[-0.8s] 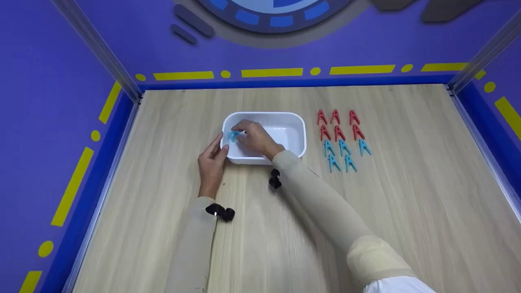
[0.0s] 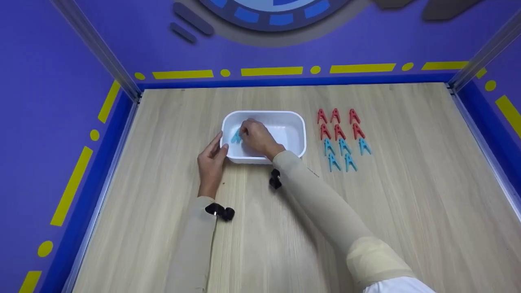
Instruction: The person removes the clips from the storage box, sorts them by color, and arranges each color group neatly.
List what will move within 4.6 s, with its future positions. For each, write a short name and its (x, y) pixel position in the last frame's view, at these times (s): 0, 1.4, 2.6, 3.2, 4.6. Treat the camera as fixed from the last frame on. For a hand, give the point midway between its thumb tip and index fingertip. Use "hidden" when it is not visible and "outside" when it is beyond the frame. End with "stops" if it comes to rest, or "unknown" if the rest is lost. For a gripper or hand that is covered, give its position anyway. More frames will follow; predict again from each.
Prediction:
blue plastic clip: (237, 137) (239, 137) (270, 134) (301, 140) (368, 159)
right hand: (245, 138) (244, 142) (274, 142) (305, 147) (371, 164)

